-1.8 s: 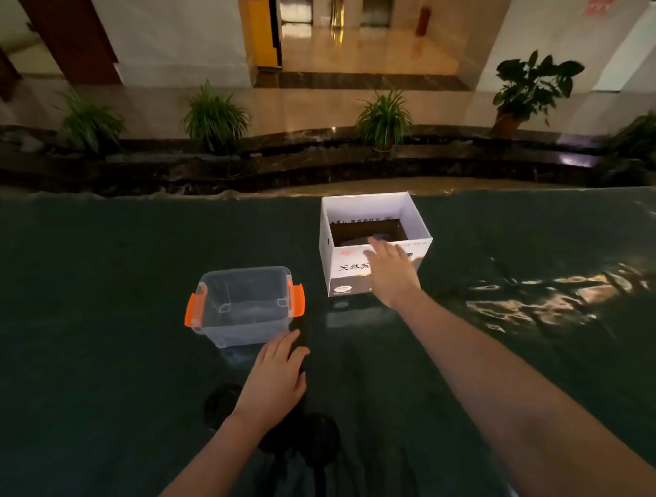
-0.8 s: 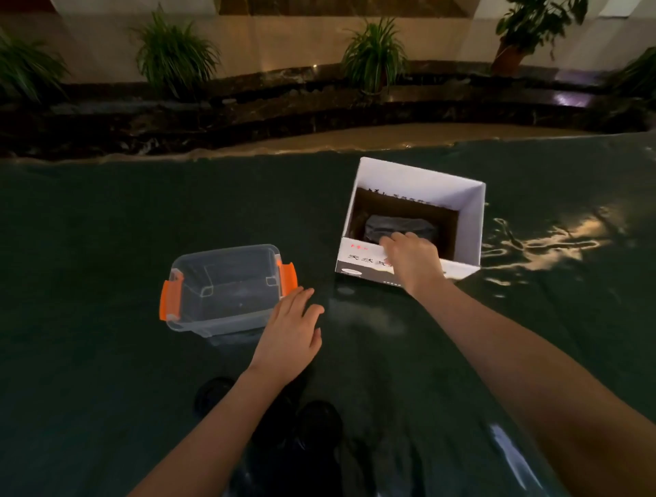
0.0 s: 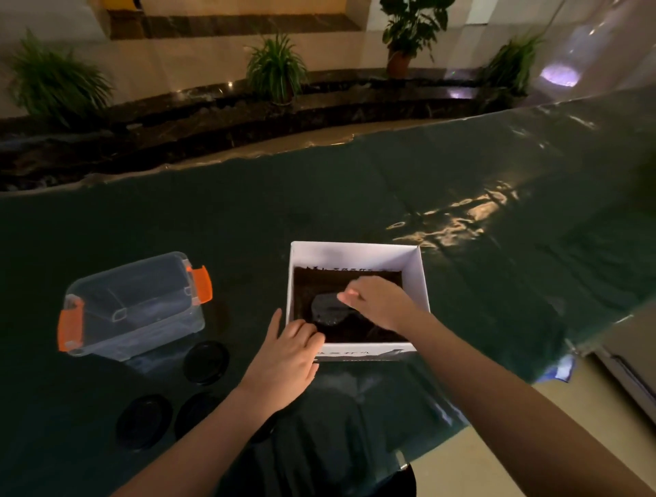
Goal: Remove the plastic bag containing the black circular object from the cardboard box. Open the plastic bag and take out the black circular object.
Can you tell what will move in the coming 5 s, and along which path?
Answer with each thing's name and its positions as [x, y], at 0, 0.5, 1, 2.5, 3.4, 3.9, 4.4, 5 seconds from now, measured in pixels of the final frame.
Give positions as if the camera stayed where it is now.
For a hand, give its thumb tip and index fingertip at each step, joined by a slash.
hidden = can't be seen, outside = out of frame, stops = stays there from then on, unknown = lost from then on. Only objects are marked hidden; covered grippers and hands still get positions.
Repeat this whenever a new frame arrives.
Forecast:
white cardboard box: [357, 299] [360, 306] [360, 305] [334, 273] [295, 191] stops
clear plastic bag: [343, 308] [340, 319] [349, 333] [362, 221] [349, 293] [338, 299] [345, 324] [346, 336]
left hand: [313, 367]/[315, 345] [309, 383]/[316, 357] [308, 381]/[317, 355] [272, 295]/[292, 280] [268, 221]/[274, 191] [307, 309]/[307, 297] [327, 350]/[325, 344] [311, 353]/[310, 335]
right hand: [340, 294]/[346, 299] [339, 336]/[334, 290] [334, 342]/[335, 306] [358, 252]/[368, 186] [341, 311]/[345, 264] [344, 334]/[324, 293] [364, 385]/[344, 339] [326, 300]/[335, 299]

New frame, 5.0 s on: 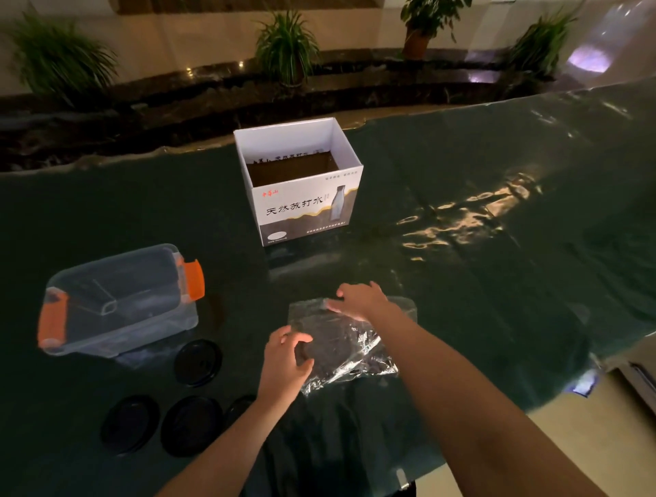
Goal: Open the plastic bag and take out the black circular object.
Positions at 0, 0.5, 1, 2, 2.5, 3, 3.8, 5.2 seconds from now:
clear plastic bag: [348, 343] [361, 357] [366, 401] [363, 397] [365, 406] [366, 408] [365, 348] [374, 353]
stack of black lids: hidden hidden [376, 348] [376, 348] [376, 348] [376, 348] [365, 297] [400, 401]
stack of black lids: hidden hidden [328, 350] [328, 350] [328, 350] [329, 348] [323, 300] [331, 312]
left hand: [310, 360]/[310, 340] [284, 331]/[311, 342] outside/[355, 464] outside/[353, 483] [354, 494]/outside [323, 342]/[298, 328] [329, 310]/[292, 287] [329, 318]/[336, 283]
right hand: [328, 302]/[339, 300] [338, 355]/[352, 351] [358, 493]/[365, 476] outside [370, 403]/[390, 372] [384, 356]/[380, 367] [364, 317]/[363, 319] [405, 411]/[418, 383]

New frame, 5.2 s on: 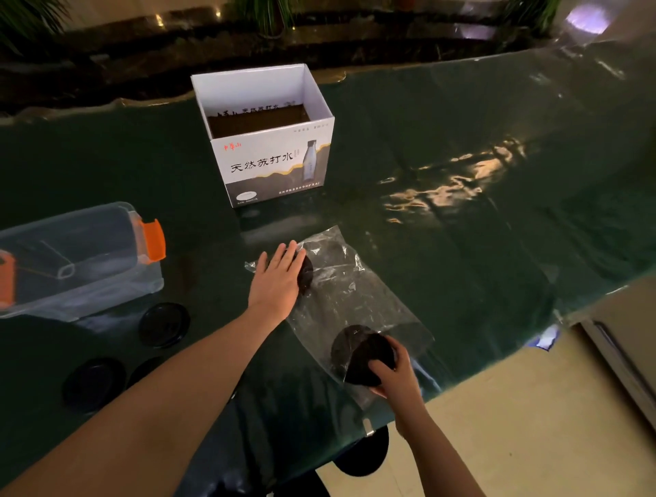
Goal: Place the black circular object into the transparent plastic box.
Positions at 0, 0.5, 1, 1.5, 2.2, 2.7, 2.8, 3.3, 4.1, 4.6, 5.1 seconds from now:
clear plastic bag: [343, 313] [343, 294] [343, 294] [343, 294] [343, 294] [343, 294] [343, 294] [343, 294] [340, 311] [345, 298] [332, 293]
stack of black lids: [363, 356] [381, 357] [215, 333] [54, 292] [82, 265] [95, 280] [93, 281] [90, 280] [66, 283] stops
stack of black lids: [298, 273] [287, 274] [287, 274] [287, 274] [287, 274] [287, 274] [287, 274] [287, 274] [287, 274] [289, 269] [286, 266]
left hand: [295, 278]/[302, 243] [330, 321]/[338, 328] [175, 324]/[188, 319] outside [63, 279]/[45, 244] [74, 273]/[73, 257] [73, 270]/[77, 256] [68, 267]/[76, 254] [208, 301]/[210, 280] [286, 297]/[288, 261] [286, 296]/[284, 258]
right hand: [367, 364]/[382, 339] [383, 379]/[404, 328] [208, 358]/[212, 290] [38, 278]/[39, 272] [49, 261]/[63, 253] [65, 271]/[68, 274] [63, 269]/[65, 275] [118, 251]/[103, 237] [351, 354]/[342, 346] [318, 293]/[316, 293] [293, 266]/[308, 265]

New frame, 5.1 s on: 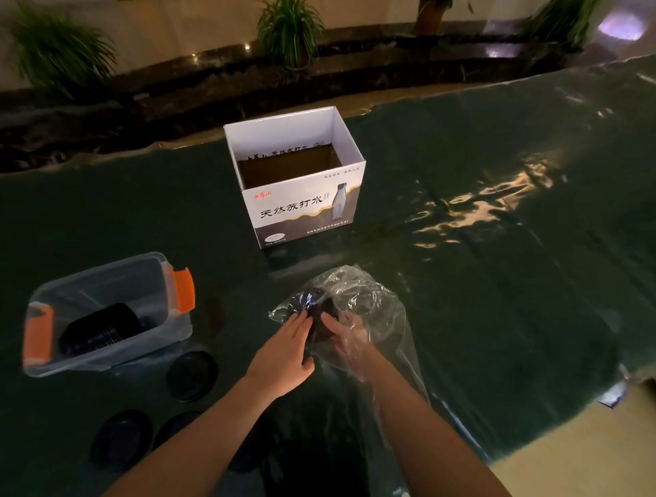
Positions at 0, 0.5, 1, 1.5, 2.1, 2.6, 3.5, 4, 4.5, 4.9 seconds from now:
clear plastic bag: [364, 343] [368, 344] [371, 372] [361, 376] [365, 353] stops
stack of black lids: [99, 331] [99, 331] [99, 331] [99, 331] [99, 331] [99, 331] [113, 327] [104, 336] [95, 336] [89, 344]
stack of black lids: [316, 314] [332, 329] [406, 401] [453, 431] [240, 364] [78, 326] [125, 301] [135, 319] [133, 318] [134, 327]
left hand: [317, 352]/[315, 309] [300, 356]/[301, 307] [307, 373]/[332, 338] [332, 378]/[328, 363] [214, 352]/[229, 326] [98, 340]/[46, 293] [120, 333]/[111, 300] [118, 340]/[116, 295] [127, 339]/[126, 292] [137, 343]/[142, 296]
right hand: [323, 317]/[338, 312] [343, 341]/[357, 323] [425, 421]/[417, 380] [477, 450]/[442, 390] [263, 349]/[269, 317] [41, 317]/[68, 302] [106, 312]/[129, 277] [143, 301]/[143, 297] [140, 311]/[145, 305] [139, 310]/[143, 309]

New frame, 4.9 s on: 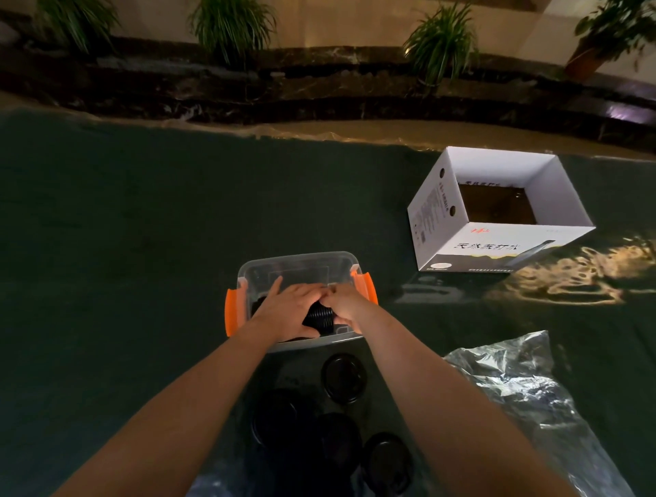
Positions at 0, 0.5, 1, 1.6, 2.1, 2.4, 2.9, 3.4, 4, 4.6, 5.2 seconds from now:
black round lid: [343, 377] [343, 377] [343, 377] [340, 378] [340, 374] [340, 372] [348, 374] [327, 413] [316, 437] [304, 404] [285, 401]
black round lid: [279, 418] [279, 418] [279, 418] [279, 418] [284, 419] [276, 395] [290, 394] [321, 430] [312, 453] [302, 418] [286, 413]
left hand: [321, 332]/[330, 287] [323, 331]/[337, 287] [323, 320]/[338, 292] [280, 330]/[282, 316] [289, 461]/[282, 399] [288, 402]/[284, 376] [292, 405]/[316, 394] [311, 401]/[327, 392] [300, 390]/[326, 414] [305, 420]/[304, 392] [282, 412]/[278, 390]
right hand: [323, 299]/[319, 297] [338, 351]/[337, 340] [330, 347]/[333, 341] [345, 384]/[347, 362] [330, 398]/[334, 351] [334, 396]/[332, 349] [331, 396]/[364, 366] [317, 470]/[348, 425] [343, 486]/[309, 436] [339, 425]/[313, 391] [347, 424]/[337, 400]

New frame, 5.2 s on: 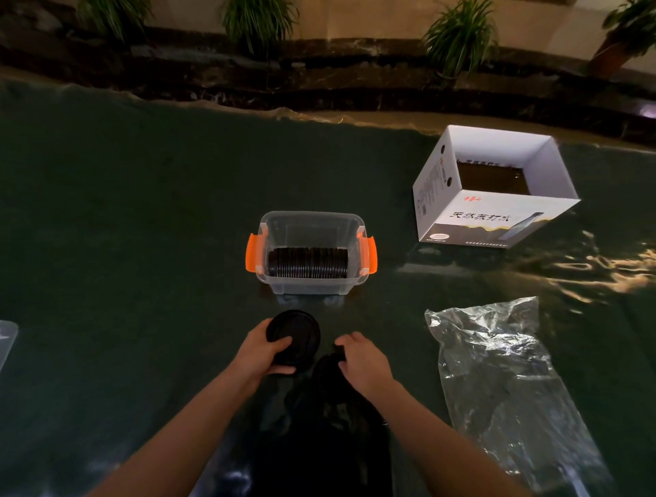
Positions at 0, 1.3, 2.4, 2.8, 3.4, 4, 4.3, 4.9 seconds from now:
black round lid: [293, 337] [314, 343] [314, 351] [323, 348] [328, 332] [335, 302] [371, 257] [381, 242]
black round lid: [293, 340] [314, 345] [315, 353] [323, 351] [328, 335] [335, 303] [372, 257] [381, 240]
black round lid: [334, 377] [317, 339] [314, 348] [323, 346] [329, 332] [336, 303] [371, 257] [381, 242]
black round lid: [378, 400] [378, 400] [372, 391] [368, 318] [331, 329] [338, 301] [373, 256] [382, 240]
left hand: [290, 338]/[288, 322] [308, 318]/[321, 323] [309, 350]/[308, 330] [318, 346]/[321, 327] [312, 307]/[324, 313] [335, 315]/[329, 291] [339, 276]/[344, 258] [335, 270]/[344, 254]
right hand: [344, 358]/[338, 340] [313, 318]/[307, 313] [361, 409]/[364, 369] [371, 312]/[365, 290] [342, 319]/[335, 303] [338, 284]/[332, 286] [374, 249]/[378, 243] [376, 238]/[396, 222]

